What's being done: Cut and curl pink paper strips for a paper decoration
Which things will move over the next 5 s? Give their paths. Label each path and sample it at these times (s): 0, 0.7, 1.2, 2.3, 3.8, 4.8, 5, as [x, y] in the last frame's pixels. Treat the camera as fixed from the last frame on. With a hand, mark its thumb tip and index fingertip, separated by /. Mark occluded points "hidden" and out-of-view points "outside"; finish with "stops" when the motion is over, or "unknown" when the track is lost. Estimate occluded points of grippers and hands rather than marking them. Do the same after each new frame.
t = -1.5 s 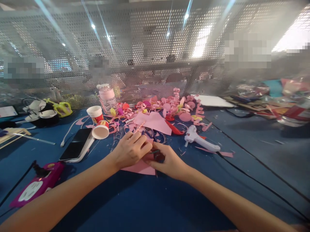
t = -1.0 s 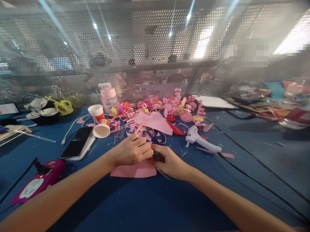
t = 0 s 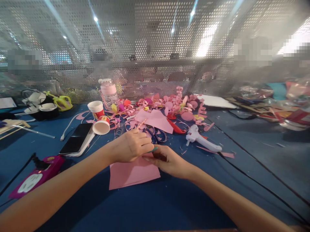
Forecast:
pink rectangular paper sheet: [134, 168] [132, 170] [133, 169] [132, 168] [134, 161] stops
left hand: [147, 149]/[146, 150] [145, 146]/[142, 150] [146, 145]/[142, 149] [145, 145]/[144, 148] [150, 150]/[155, 133] [151, 145]/[155, 132] [151, 144]/[156, 132]
right hand: [146, 159]/[143, 157] [146, 157]/[158, 161] [144, 158]/[148, 161] [145, 158]/[147, 160] [148, 157]/[147, 161] [153, 156]/[148, 155] [153, 156]/[147, 155]

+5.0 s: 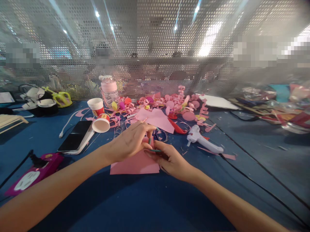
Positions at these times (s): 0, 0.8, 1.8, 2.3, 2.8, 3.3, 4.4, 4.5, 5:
left hand: [152, 144]/[157, 132] [151, 148]/[157, 139] [151, 143]/[158, 133] [152, 143]/[157, 132] [147, 137]/[157, 124] [151, 143]/[150, 136] [150, 142]/[157, 135] [149, 142]/[157, 135] [132, 119]/[136, 122]
right hand: [153, 156]/[148, 155] [150, 154]/[149, 153] [149, 154]/[147, 150] [148, 154]/[141, 150] [150, 151]/[146, 146] [149, 152]/[145, 146] [149, 157]/[143, 151] [149, 156]/[143, 150] [149, 153]/[143, 149]

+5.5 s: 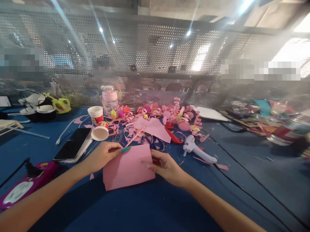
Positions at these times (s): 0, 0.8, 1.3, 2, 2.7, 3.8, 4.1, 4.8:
pink rectangular paper sheet: [129, 167] [143, 156] [169, 126] [150, 126] [143, 151] [137, 152] [135, 150] [135, 149]
left hand: [124, 149]/[123, 154] [125, 159]/[129, 140] [134, 166]/[133, 146] [141, 140]/[143, 149] [125, 159]/[116, 134] [129, 164]/[130, 150] [126, 160]/[128, 150] [127, 154]/[128, 147]
right hand: [146, 164]/[140, 160] [157, 141]/[154, 140] [167, 137]/[164, 128] [156, 133]/[154, 132] [155, 139]/[153, 138] [153, 152]/[149, 144] [149, 161]/[147, 147] [149, 154]/[148, 150]

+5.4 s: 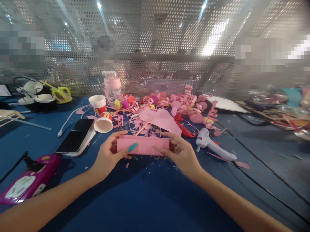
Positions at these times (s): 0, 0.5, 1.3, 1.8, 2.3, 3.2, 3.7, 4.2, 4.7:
pink rectangular paper sheet: [144, 146] [144, 149] [145, 151] stops
left hand: [132, 148]/[127, 133] [129, 143]/[128, 141] [129, 146]/[131, 141] [129, 146]/[132, 141] [130, 148]/[133, 139] [132, 149]/[132, 141] stops
right hand: [159, 149]/[159, 134] [160, 143]/[159, 141] [162, 143]/[161, 139] [163, 141]/[160, 140] [162, 144]/[159, 137] [161, 150]/[159, 146] [162, 146]/[159, 140] stops

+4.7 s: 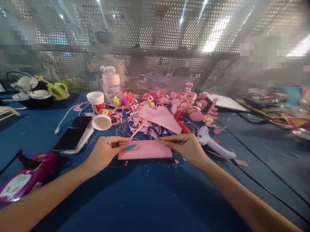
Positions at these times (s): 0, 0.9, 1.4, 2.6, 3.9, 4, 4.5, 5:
left hand: [130, 145]/[132, 139] [131, 144]/[131, 138] [132, 145]/[132, 138] [134, 152]/[133, 140] [131, 148]/[133, 142] stops

